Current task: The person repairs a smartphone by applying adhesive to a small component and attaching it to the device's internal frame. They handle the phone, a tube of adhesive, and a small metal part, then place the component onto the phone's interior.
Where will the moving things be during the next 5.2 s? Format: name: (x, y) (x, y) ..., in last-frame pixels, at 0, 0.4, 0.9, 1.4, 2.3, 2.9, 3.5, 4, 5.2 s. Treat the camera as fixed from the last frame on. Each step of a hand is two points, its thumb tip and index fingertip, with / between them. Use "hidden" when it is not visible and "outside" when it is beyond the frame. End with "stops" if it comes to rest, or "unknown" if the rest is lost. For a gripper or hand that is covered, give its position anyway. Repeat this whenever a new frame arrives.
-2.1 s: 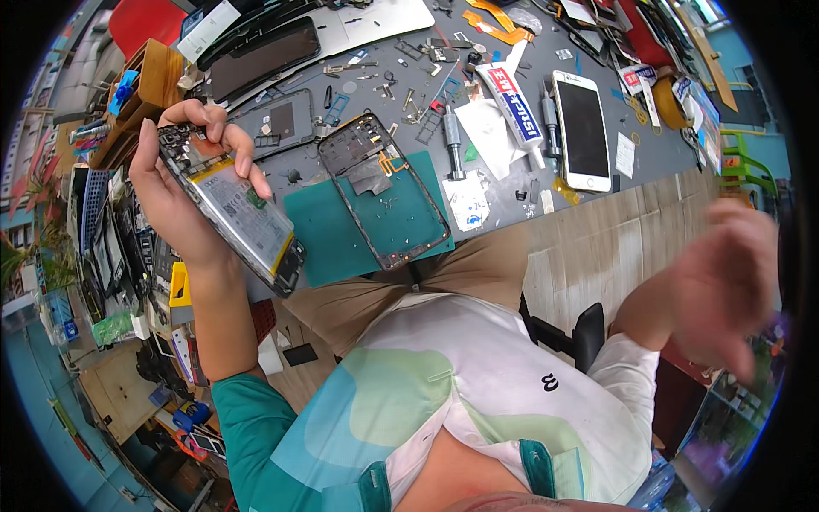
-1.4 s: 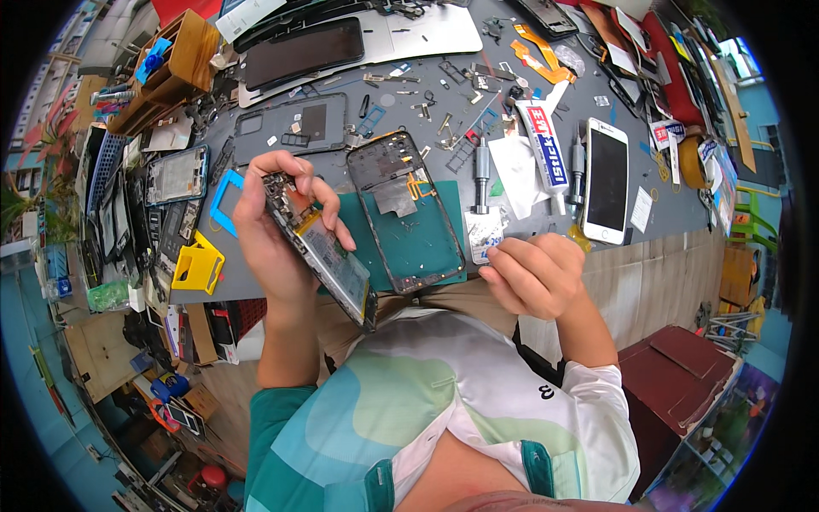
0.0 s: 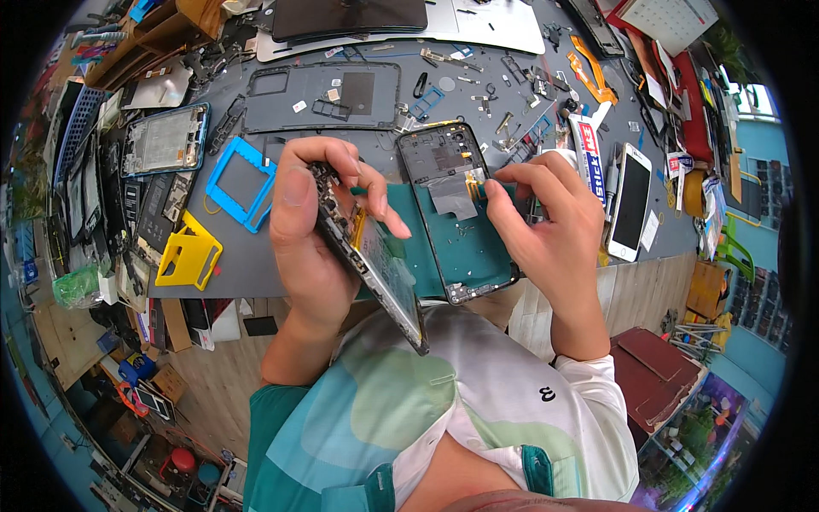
opened smartphone with black screen and exposed battery: (371, 259) (362, 258) (356, 260) (366, 264) (366, 264) (371, 265) (377, 266) (391, 258) (380, 253)
black phone inner frame: (458, 211) (465, 212) (508, 197) (539, 177) (531, 167) (535, 173) stops
left hand: (267, 170)/(348, 169) (257, 170)/(341, 169) (240, 181)/(317, 177) (278, 178)/(327, 184) (284, 167)/(329, 172) (287, 165)/(325, 167) (302, 165)/(331, 161) (309, 156)/(341, 157) (293, 157)/(327, 160)
right hand: (496, 185)/(507, 180) (501, 180)/(506, 178) (543, 169)/(546, 167) (573, 153)/(579, 153) (568, 150)/(572, 147) (599, 205)/(600, 194) (579, 220)/(583, 207) (580, 212)/(582, 201) (537, 168)/(538, 146)

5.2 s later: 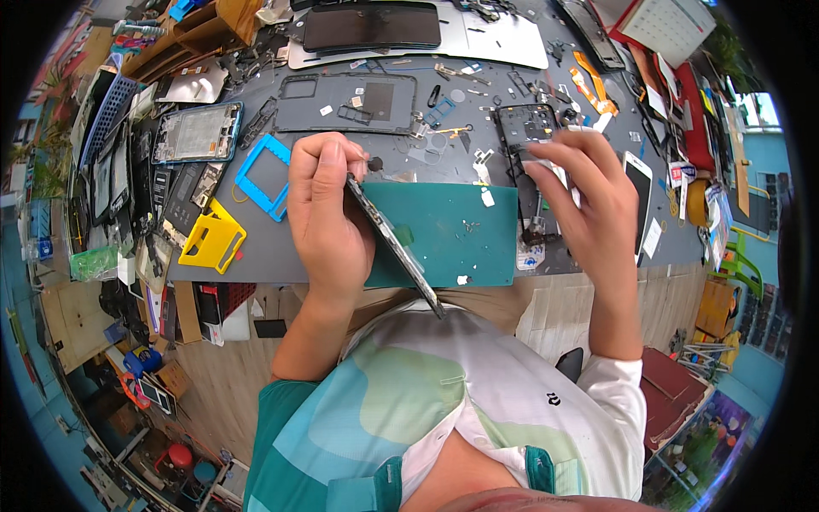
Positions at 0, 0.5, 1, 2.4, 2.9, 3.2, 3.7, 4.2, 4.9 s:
opened smartphone with black screen and exposed battery: (393, 246) (393, 231) (407, 221) (386, 212) stops
small thin metal component: (449, 131) (449, 130) (472, 119) (517, 306) (531, 307) (520, 301) (508, 301) (482, 288) (438, 280)
left hand: (321, 151)/(350, 157) (378, 117)/(375, 119) (416, 137)/(396, 122) (500, 307)/(505, 304) (511, 308)/(517, 309) (500, 304)/(511, 299) (494, 302)/(507, 294) (473, 287)/(488, 278) (438, 278)/(452, 264)
right hand: (538, 172)/(539, 151) (466, 130)/(470, 119) (487, 122)/(490, 108) (638, 250)/(638, 241) (652, 215)/(656, 211) (657, 216)/(662, 209) (659, 211)/(663, 207) (679, 194)/(679, 191) (697, 172)/(693, 169)

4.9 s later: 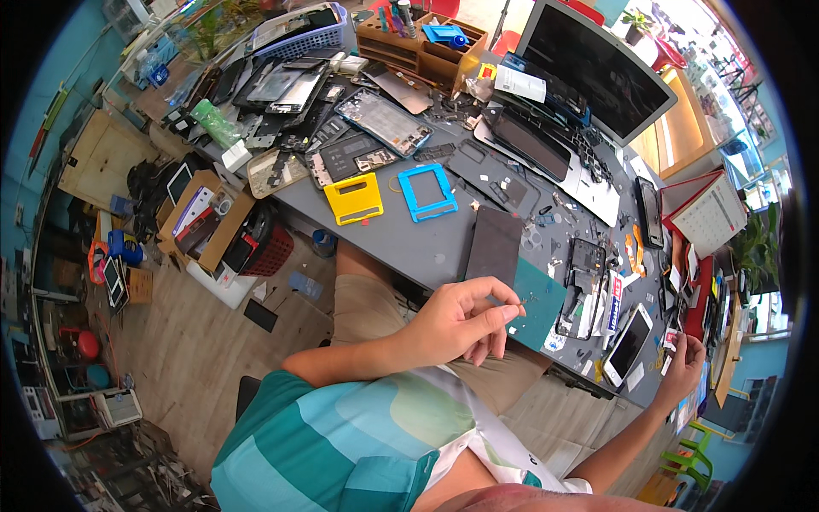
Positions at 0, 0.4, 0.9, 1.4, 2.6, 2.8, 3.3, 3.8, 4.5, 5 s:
small thin metal component: (521, 305) (524, 310) (536, 320) (538, 327) (537, 328) (536, 329) (540, 333) stops
small dark metal blade: hidden (667, 324) (578, 317) (545, 326) (541, 327) (541, 328) (543, 331) stops
left hand: (510, 312)/(516, 312) (513, 317)/(517, 315) (517, 323)/(528, 320) (529, 327)/(533, 326) (530, 329)/(532, 332) (526, 331)/(533, 330) (530, 333)/(537, 333) stops
right hand: (686, 336)/(684, 335) (671, 332)/(669, 321) (580, 330)/(584, 315) (546, 341)/(553, 327) (536, 342)/(550, 329) (537, 342)/(550, 329) (534, 345)/(551, 333) (535, 347)/(551, 335) stops

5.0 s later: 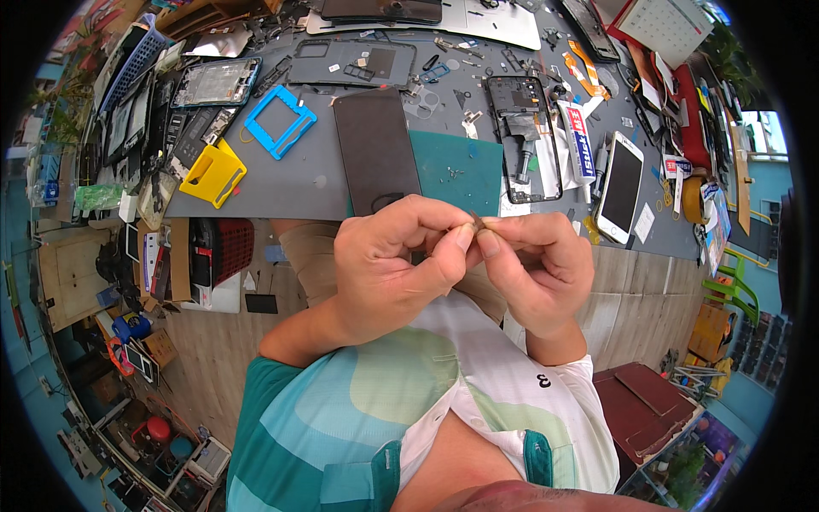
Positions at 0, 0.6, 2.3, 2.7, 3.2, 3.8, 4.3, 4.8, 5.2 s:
small thin metal component: (475, 224) (476, 224) (460, 200) (422, 188) (440, 197) (455, 189) (457, 178) (471, 193) (471, 194)
small dark metal blade: (480, 221) (481, 222) (495, 199) (555, 180) (575, 174) (585, 178) hidden hidden hidden
left hand: (457, 231)/(469, 228) (459, 229)/(470, 227) (441, 205)/(451, 201) (406, 192)/(418, 188) (423, 202)/(434, 196) (440, 198)/(451, 191) (441, 194)/(450, 176) (454, 209)/(466, 175) (454, 209)/(467, 172)
right hand: (479, 243)/(488, 227) (483, 243)/(489, 226) (501, 219)/(506, 202) (560, 190)/(564, 186) (580, 185)/(585, 183) (593, 185)/(598, 176) (514, 211)/(523, 199) (484, 214)/(497, 197) (480, 212)/(494, 192)

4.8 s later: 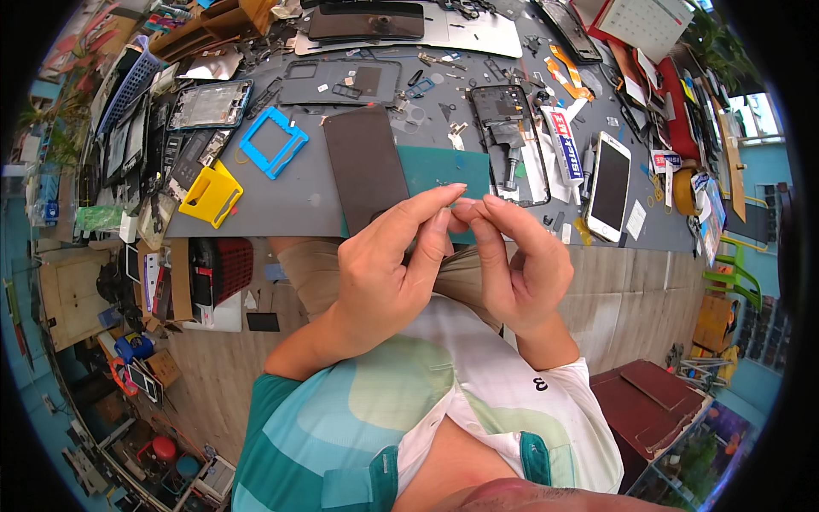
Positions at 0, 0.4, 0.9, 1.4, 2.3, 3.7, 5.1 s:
opened smartphone with black screen and exposed battery: (366, 172) (366, 172) (366, 172) (366, 172) (366, 172) (366, 172) (345, 146)
small dark metal blade: hidden hidden (498, 200) (489, 198) (475, 197) (478, 201) hidden
left hand: (443, 219)/(452, 186) (444, 219)/(453, 183) (445, 217)/(454, 180) (446, 219)/(461, 187) (445, 225)/(462, 189) (448, 223)/(465, 191) (419, 163)/(431, 144)
right hand: (473, 223)/(483, 205) (468, 221)/(480, 201) (489, 219)/(504, 198) (476, 210)/(489, 199) (476, 207)/(487, 201) (477, 212)/(487, 209) (501, 235)/(487, 208)

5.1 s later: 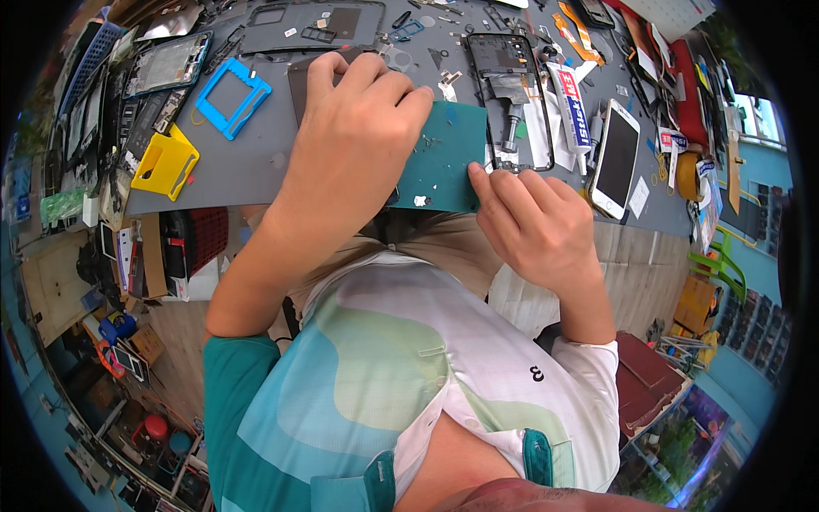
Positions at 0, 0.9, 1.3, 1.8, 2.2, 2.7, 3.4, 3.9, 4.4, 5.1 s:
opened smartphone with black screen and exposed battery: (314, 96) (344, 133) stops
left hand: (402, 115)/(417, 94) (208, 152)/(184, 122) (268, 216)/(239, 209) (272, 215)/(253, 199) (288, 254)/(271, 250) (311, 281)/(275, 268) (319, 283)/(294, 278) (321, 278)/(283, 273) (283, 261)/(284, 277) (267, 238)/(269, 253)
right hand: (495, 201)/(481, 171) (545, 175)/(536, 141) (574, 160)/(552, 131) outside outside outside unknown

